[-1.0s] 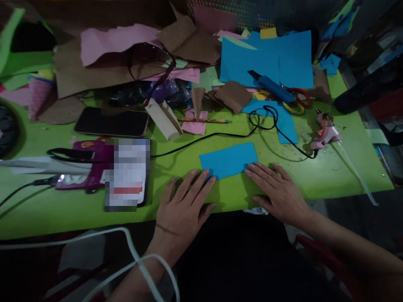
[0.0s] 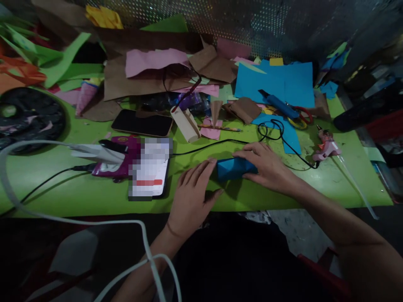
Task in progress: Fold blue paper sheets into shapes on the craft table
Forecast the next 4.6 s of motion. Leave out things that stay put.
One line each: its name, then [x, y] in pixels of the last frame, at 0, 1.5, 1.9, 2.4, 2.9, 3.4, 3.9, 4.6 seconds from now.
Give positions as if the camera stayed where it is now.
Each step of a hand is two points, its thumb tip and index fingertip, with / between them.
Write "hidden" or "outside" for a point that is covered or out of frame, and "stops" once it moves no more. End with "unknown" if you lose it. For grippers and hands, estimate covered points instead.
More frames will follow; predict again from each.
left hand: [220, 187]/[217, 160] [230, 190]/[237, 186] [224, 172]/[220, 169] [223, 171]/[220, 161] [223, 170]/[220, 156] [223, 170]/[221, 157] [233, 179]/[240, 168] [240, 197]/[242, 178]
right hand: [244, 173]/[233, 155] [268, 181]/[260, 180] [263, 166]/[257, 150] [262, 168]/[253, 163] [261, 167]/[253, 161] [261, 168]/[253, 161] [261, 172]/[244, 166] [260, 192]/[249, 178]

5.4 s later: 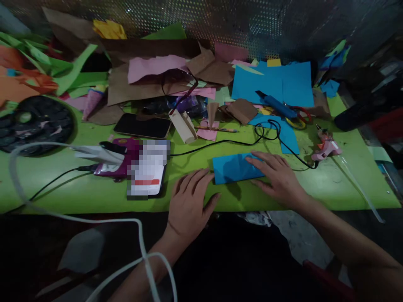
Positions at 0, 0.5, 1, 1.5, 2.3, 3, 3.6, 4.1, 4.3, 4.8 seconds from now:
small blue paper square: [239, 168] [239, 168] [240, 161] [251, 142] [250, 144] [245, 143] [247, 137] [251, 131] stops
left hand: [218, 193]/[216, 176] [231, 195]/[233, 174] [223, 168]/[220, 146] [233, 136]/[227, 126] [235, 144]/[231, 142] [228, 142]/[226, 137] [233, 144]/[233, 141] [239, 157]/[236, 141] [239, 153]/[234, 145] [237, 149]/[236, 149]
right hand: [253, 180]/[246, 163] [261, 177]/[256, 159] [256, 169]/[247, 154] [283, 137]/[273, 143] [269, 137]/[268, 120] [279, 150]/[267, 141] [268, 143]/[272, 141] [273, 137]/[281, 137] [273, 136]/[281, 137] [268, 138]/[274, 132]

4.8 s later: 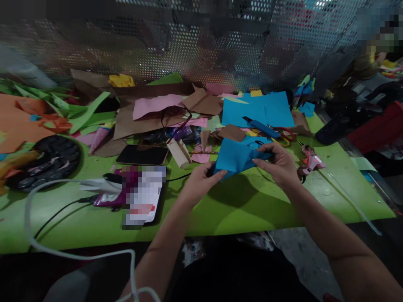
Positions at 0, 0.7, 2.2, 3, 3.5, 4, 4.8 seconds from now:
small blue paper square: [239, 155] [241, 155] [248, 147] [246, 148] [246, 148] [255, 148] [258, 145]
left hand: [227, 171]/[227, 170] [227, 168]/[225, 173] [231, 174]/[224, 174] [226, 168]/[227, 175] [227, 167]/[228, 177] [231, 172]/[230, 174] [229, 171]/[226, 161]
right hand: [253, 159]/[258, 153] [235, 170]/[239, 166] [251, 154]/[252, 165] [247, 157]/[250, 165] [243, 159]/[246, 166] [242, 159]/[246, 165] [245, 156]/[246, 163]

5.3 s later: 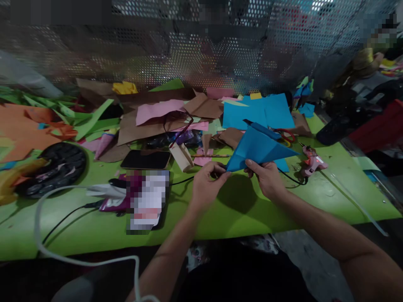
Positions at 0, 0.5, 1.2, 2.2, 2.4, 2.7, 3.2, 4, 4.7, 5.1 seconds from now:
small blue paper square: [257, 148] [257, 149] [251, 153] [241, 150] [246, 146] [253, 146] [249, 162] [247, 155] [252, 147] [257, 149]
left hand: [229, 172]/[224, 176] [226, 171]/[220, 174] [234, 172]/[226, 181] [228, 171]/[226, 182] [222, 165]/[219, 176] [213, 153]/[213, 150] [247, 147]/[243, 148] [232, 152]/[232, 153] [234, 149]/[233, 152] [237, 155]/[239, 154]
right hand: [245, 160]/[247, 167] [245, 160]/[248, 166] [238, 167]/[241, 171] [272, 144]/[273, 152] [279, 141]/[279, 149] [282, 139]/[280, 147] [267, 138]/[262, 142] [262, 145]/[261, 140] [261, 143]/[266, 150] [255, 149]/[255, 154]

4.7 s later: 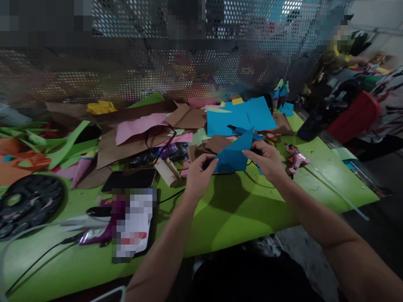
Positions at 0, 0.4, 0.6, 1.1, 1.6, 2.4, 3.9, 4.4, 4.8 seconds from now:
small blue paper square: [236, 154] [240, 156] [240, 157] [237, 157] [232, 156] [230, 148] stops
left hand: [218, 159]/[218, 162] [222, 164]/[224, 163] [223, 162]/[224, 165] [220, 163]/[222, 167] [214, 158]/[216, 161] [220, 158]/[220, 147] stops
right hand: [242, 151]/[249, 156] [237, 157]/[239, 161] [234, 160]/[242, 168] [233, 161]/[237, 167] [224, 160]/[233, 169] [220, 155]/[225, 162] stops

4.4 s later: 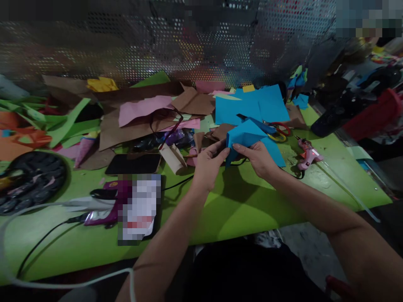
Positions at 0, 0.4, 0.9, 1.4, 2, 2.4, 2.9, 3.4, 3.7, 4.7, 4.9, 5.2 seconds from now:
small blue paper square: [244, 137] [244, 137] [244, 137] [244, 137] [243, 137] [243, 137] [241, 139] [239, 144] [239, 146] [243, 153] [243, 154] [242, 156]
left hand: [234, 147]/[231, 138] [234, 148]/[230, 138] [233, 148]/[229, 138] [233, 147]/[230, 139] [232, 147]/[229, 139] [232, 147]/[229, 140] [229, 148]/[226, 141] [224, 150]/[226, 143] [223, 150]/[225, 139] [228, 154]/[233, 141] [224, 155]/[230, 140] [224, 155]/[231, 139]
right hand: [232, 145]/[232, 151] [233, 145]/[233, 150] [234, 144]/[233, 151] [234, 145]/[232, 151] [233, 145]/[234, 153] [232, 145]/[233, 150] [233, 144]/[233, 146] [245, 133]/[246, 137] [247, 132]/[257, 136] [237, 147]/[237, 144] [239, 148]/[234, 141] [242, 149]/[235, 148]

